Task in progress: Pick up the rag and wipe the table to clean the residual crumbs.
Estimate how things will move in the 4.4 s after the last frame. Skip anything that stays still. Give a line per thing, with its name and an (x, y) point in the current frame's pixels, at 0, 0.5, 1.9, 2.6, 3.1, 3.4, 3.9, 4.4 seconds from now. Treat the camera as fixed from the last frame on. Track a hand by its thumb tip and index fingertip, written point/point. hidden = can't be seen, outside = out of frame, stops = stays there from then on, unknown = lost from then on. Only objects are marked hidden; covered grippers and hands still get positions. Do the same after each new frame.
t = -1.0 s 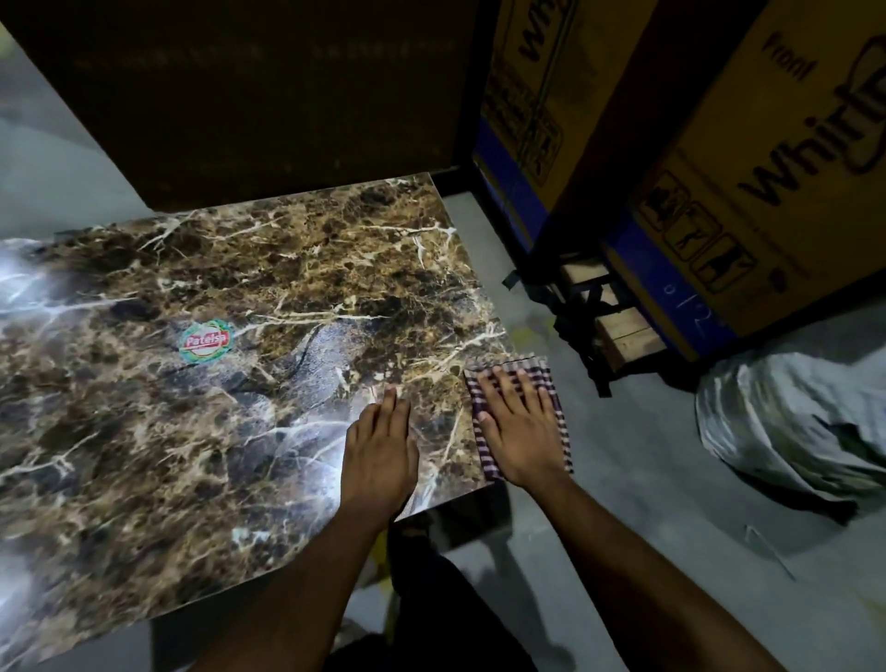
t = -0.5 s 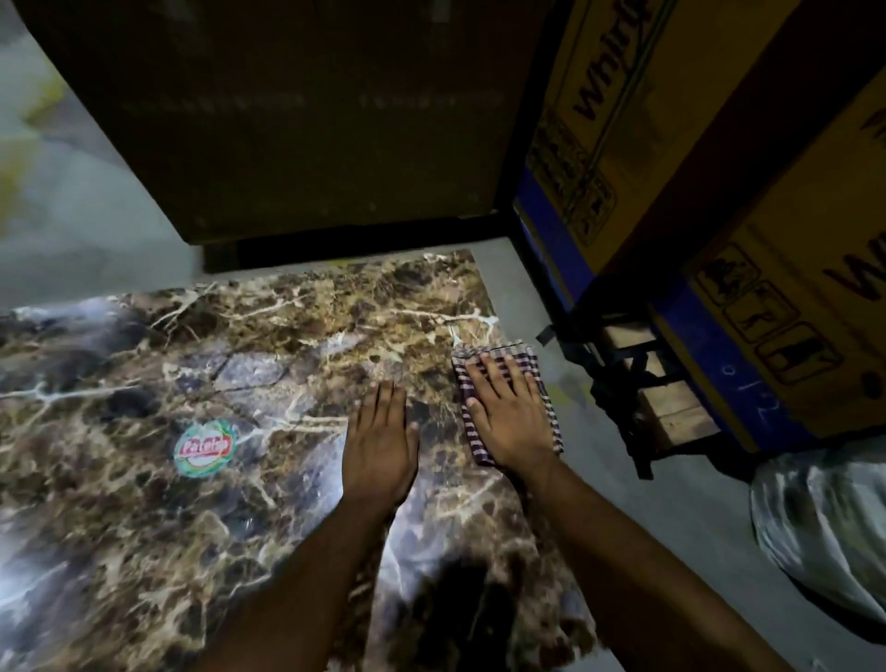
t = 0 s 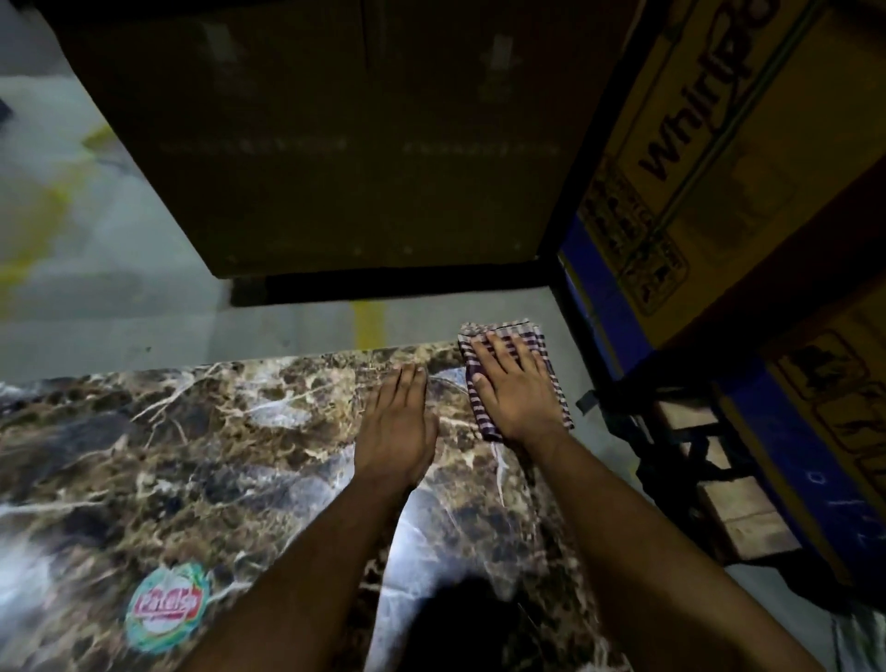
purple and white checkered rag: (515, 380) (351, 388) outside outside outside outside outside outside
left hand: (431, 404)/(419, 365) (283, 442)/(271, 405) outside outside outside outside outside outside
right hand: (480, 374)/(480, 340) (308, 389)/(312, 351) outside outside outside outside outside outside

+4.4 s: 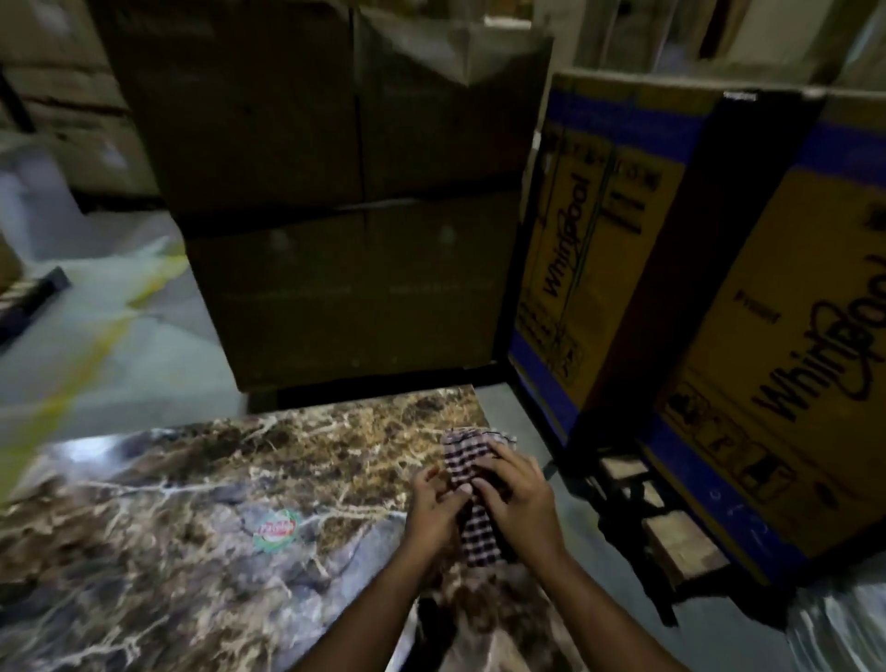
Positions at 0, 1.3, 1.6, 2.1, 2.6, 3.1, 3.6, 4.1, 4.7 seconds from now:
purple and white checkered rag: (479, 496) (251, 269) (229, 215) (215, 239) (285, 309) (299, 444) (78, 575) outside outside
left hand: (467, 490)/(447, 469) (197, 255)/(201, 241) (156, 214)/(154, 185) (76, 238)/(84, 237) (219, 329)/(201, 275) (280, 386)/(249, 346) (67, 609)/(41, 588) outside outside
right hand: (478, 480)/(476, 464) (288, 256)/(293, 261) (304, 237)/(286, 213) (325, 216)/(315, 230) (339, 323)/(371, 301) (257, 425)/(247, 379) (86, 493)/(106, 475) outside outside

